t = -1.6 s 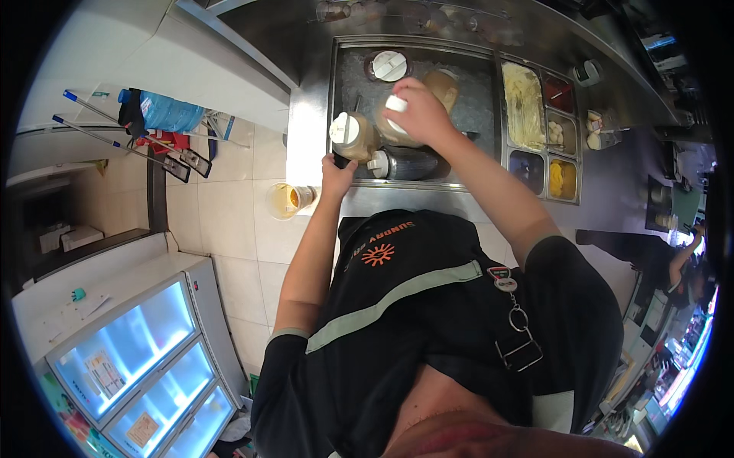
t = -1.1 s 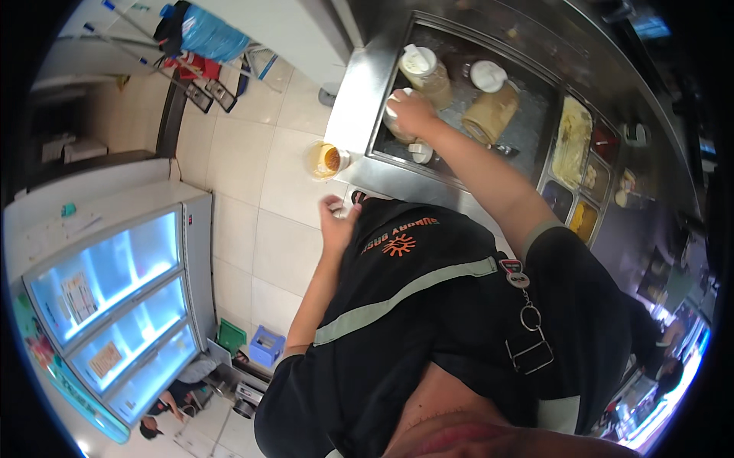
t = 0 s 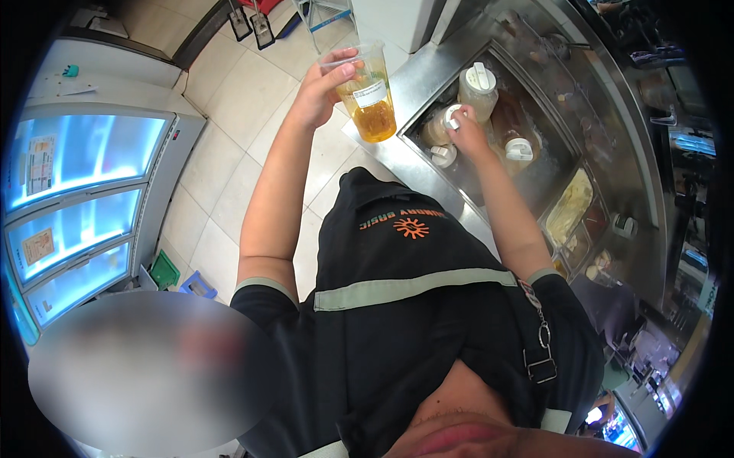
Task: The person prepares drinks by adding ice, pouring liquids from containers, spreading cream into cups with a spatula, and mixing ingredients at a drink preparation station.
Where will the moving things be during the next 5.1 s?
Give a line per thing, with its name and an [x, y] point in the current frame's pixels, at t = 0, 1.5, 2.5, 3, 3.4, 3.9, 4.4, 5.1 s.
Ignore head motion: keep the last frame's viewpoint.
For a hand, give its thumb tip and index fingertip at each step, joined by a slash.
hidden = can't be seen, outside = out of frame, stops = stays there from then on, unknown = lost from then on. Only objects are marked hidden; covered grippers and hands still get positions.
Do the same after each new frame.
clear plastic drink cup with label: [366, 94] [374, 125] stops
large milk tea jug with white flip lid: [444, 126] [530, 200] [453, 183] [420, 184] [420, 170] [457, 170] [470, 188] [454, 156]
clear measuring cup: hidden hidden hidden hidden [537, 86] [530, 207] [510, 218] [524, 161]
left hand: [348, 66]/[354, 53] [371, 168]/[355, 143] [443, 212]/[439, 160] [422, 213]/[398, 176] [414, 210]/[391, 145] [424, 188]/[461, 123] [434, 202]/[471, 150] [442, 168]/[478, 110]
right hand: [449, 131]/[453, 120] [548, 214]/[551, 198] [530, 165]/[521, 135] [520, 37]/[523, 36] [552, 85]/[550, 79] [548, 192]/[548, 195] [533, 187]/[523, 200] [557, 129]/[535, 142]

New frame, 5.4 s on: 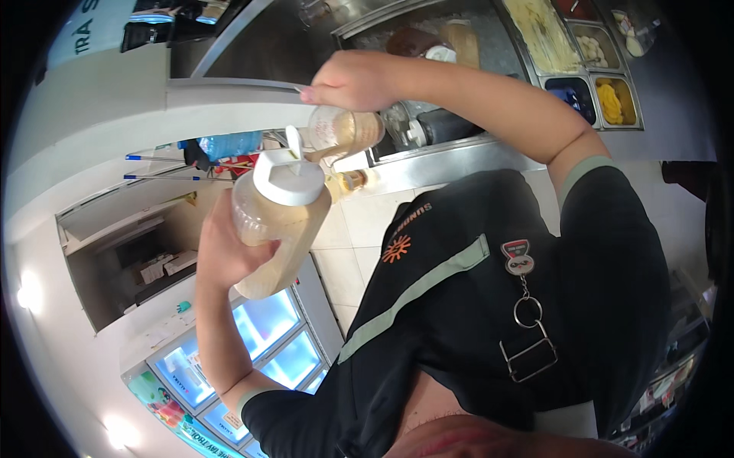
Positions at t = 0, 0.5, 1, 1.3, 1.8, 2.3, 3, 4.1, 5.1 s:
clear plastic drink cup with label: [347, 182] [347, 182] [347, 182] [347, 182] [347, 182] [347, 182] [347, 182] [347, 182] [361, 157]
large milk tea jug with white flip lid: [279, 223] [275, 218] [280, 218] [281, 213] [280, 217] [246, 208] [317, 118] [308, 140] [303, 138]
clear measuring cup: [344, 131] [352, 136] [355, 137] [354, 135] [356, 137] [297, 164] [357, 183] [386, 176] [362, 147]
left hand: [271, 236]/[251, 193] [268, 239]/[245, 192] [272, 238]/[251, 193] [273, 233]/[253, 188] [271, 238]/[253, 191] [247, 221]/[226, 173] [311, 137]/[293, 111] [288, 153]/[283, 129] [379, 164]/[349, 130]
right hand: [304, 98]/[341, 101] [316, 104]/[347, 111] [324, 106]/[348, 112] [325, 103]/[348, 109] [328, 103]/[351, 108] [278, 124]/[303, 128] [370, 158]/[385, 168] [396, 153]/[400, 167] [353, 141]/[366, 136]

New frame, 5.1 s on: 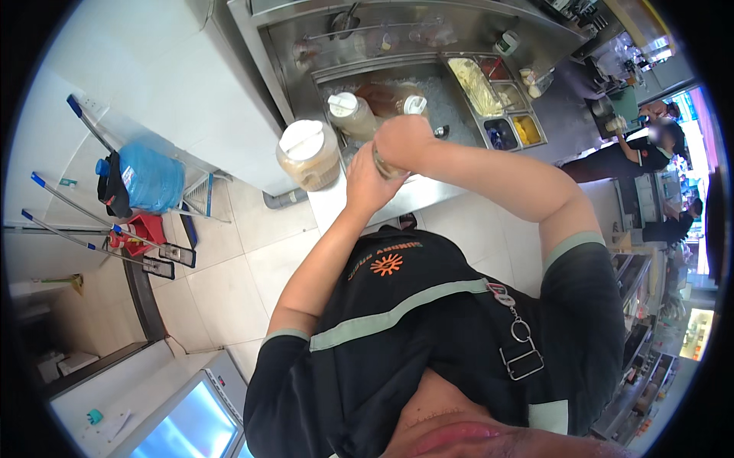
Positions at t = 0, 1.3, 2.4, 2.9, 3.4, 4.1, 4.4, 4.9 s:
clear plastic drink cup with label: [388, 167] [317, 136] [341, 190] [381, 176] [415, 138] [458, 99] [442, 82] [563, 61]
clear measuring cup: [392, 156] [328, 48] hidden hidden hidden hidden hidden hidden
metal ice scoop: [442, 131] [442, 131] [438, 136] [424, 106] [471, 91] [515, 67] [513, 91] [572, 118]
left hand: [404, 174]/[379, 140] [270, 170]/[233, 110] [341, 222]/[265, 169] [414, 196]/[325, 181] [424, 149]/[398, 126] [461, 115]/[449, 88] [451, 95]/[434, 71] [559, 45]/[556, 29]
right hand: [388, 147]/[396, 146] [340, 46]/[328, 42] [433, 150]/[432, 154] [425, 133]/[424, 137] [484, 121]/[479, 120] [528, 83]/[528, 82] [520, 128]/[521, 135] [511, 193]/[500, 184]

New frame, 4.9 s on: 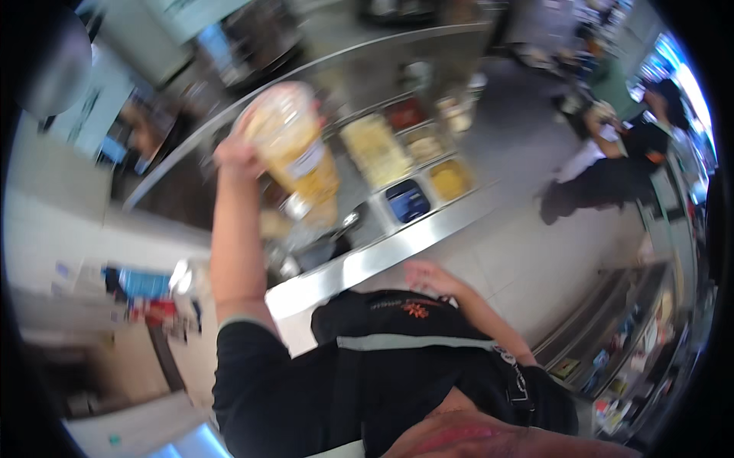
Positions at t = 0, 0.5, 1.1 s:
clear plastic drink cup with label: [294, 149] [588, 93] [615, 35]
left hand: [245, 154]/[296, 89] [591, 84]/[582, 60] [628, 28]/[618, 5]
right hand: [412, 276]/[404, 265] [541, 346]/[540, 343] [530, 326]/[525, 327]

